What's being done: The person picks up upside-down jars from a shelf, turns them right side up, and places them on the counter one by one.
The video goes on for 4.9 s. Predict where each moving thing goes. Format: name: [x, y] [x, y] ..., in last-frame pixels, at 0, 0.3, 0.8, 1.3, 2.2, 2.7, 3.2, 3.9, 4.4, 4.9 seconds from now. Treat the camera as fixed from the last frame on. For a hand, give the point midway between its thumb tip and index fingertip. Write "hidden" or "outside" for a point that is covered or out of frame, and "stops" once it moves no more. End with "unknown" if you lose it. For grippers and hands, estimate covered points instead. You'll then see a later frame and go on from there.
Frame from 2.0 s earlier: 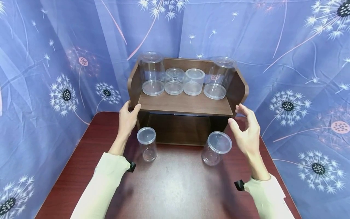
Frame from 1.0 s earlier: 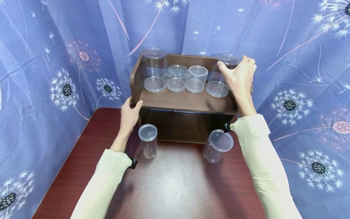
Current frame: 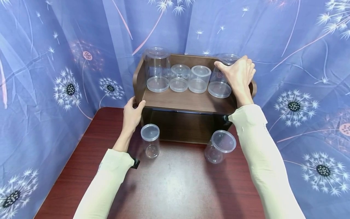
tall clear plastic jar with lid: [224, 76] [226, 75] [233, 74] [244, 74] [254, 92] [249, 110] [242, 121] [225, 130] [215, 134] [207, 136]
left hand: [144, 99] [144, 99] [144, 99] [144, 99] [144, 99] [144, 99] [144, 99] [134, 104] [154, 117] [176, 133]
right hand: [230, 61] [234, 58] [244, 56] [261, 59] [280, 82] [278, 102] [267, 115] [249, 125] [240, 130] [231, 131]

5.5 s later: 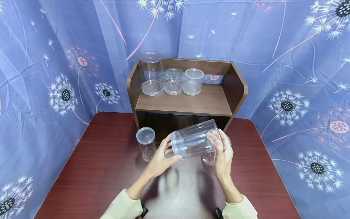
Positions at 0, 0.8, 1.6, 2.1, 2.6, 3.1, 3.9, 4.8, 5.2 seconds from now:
tall clear plastic jar with lid: [195, 139] [191, 142] [185, 138] [179, 133] [174, 129] [171, 129] [171, 132] [172, 140] [170, 141]
left hand: [179, 144] [177, 145] [168, 139] [161, 131] [158, 124] [164, 121] [170, 123] [176, 130] [175, 135]
right hand: [219, 134] [216, 136] [239, 119] [241, 110] [236, 108] [233, 110] stops

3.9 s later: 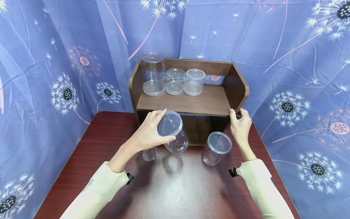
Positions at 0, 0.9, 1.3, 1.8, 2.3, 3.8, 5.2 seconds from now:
tall clear plastic jar with lid: [173, 131] [174, 140] [172, 141] [172, 144] [171, 147] stops
left hand: [172, 123] [177, 130] [176, 135] [176, 139] [176, 142] [173, 119] [149, 51]

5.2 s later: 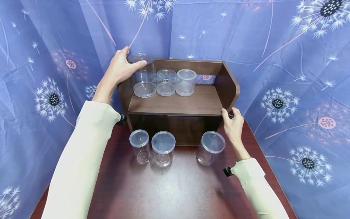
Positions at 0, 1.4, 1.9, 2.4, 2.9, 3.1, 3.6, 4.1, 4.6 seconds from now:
tall clear plastic jar with lid: [143, 75] [143, 75] [144, 72] [144, 77] [147, 92] [151, 100] [156, 117] [160, 124] [160, 127]
left hand: [137, 52] [142, 55] [138, 50] [136, 56] [137, 75] [141, 85] [145, 105] [143, 112] [140, 115]
right hand: [226, 109] [226, 109] [226, 109] [226, 109] [226, 109] [226, 109] [225, 109] [230, 109] [225, 125]

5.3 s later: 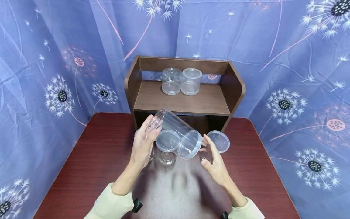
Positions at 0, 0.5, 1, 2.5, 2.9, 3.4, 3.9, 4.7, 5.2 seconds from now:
tall clear plastic jar with lid: [176, 135] [179, 138] [182, 139] [206, 139] [212, 136] [216, 136] [215, 136] [204, 137] [197, 140]
left hand: [156, 123] [160, 127] [163, 130] [136, 114] [129, 109] [133, 104] [136, 103] stops
right hand: [205, 147] [199, 150] [197, 150] [227, 141] [233, 137] [238, 135] [235, 133] [213, 129] [202, 134]

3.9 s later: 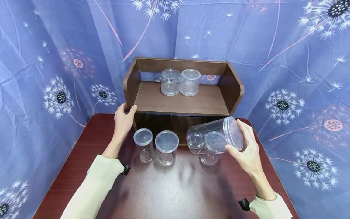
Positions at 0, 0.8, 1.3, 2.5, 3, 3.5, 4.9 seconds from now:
tall clear plastic jar with lid: [214, 136] [204, 138] [196, 141] [188, 147] stops
right hand: [233, 134] [212, 130] [202, 135] [191, 141] [189, 143] [189, 145] [204, 115]

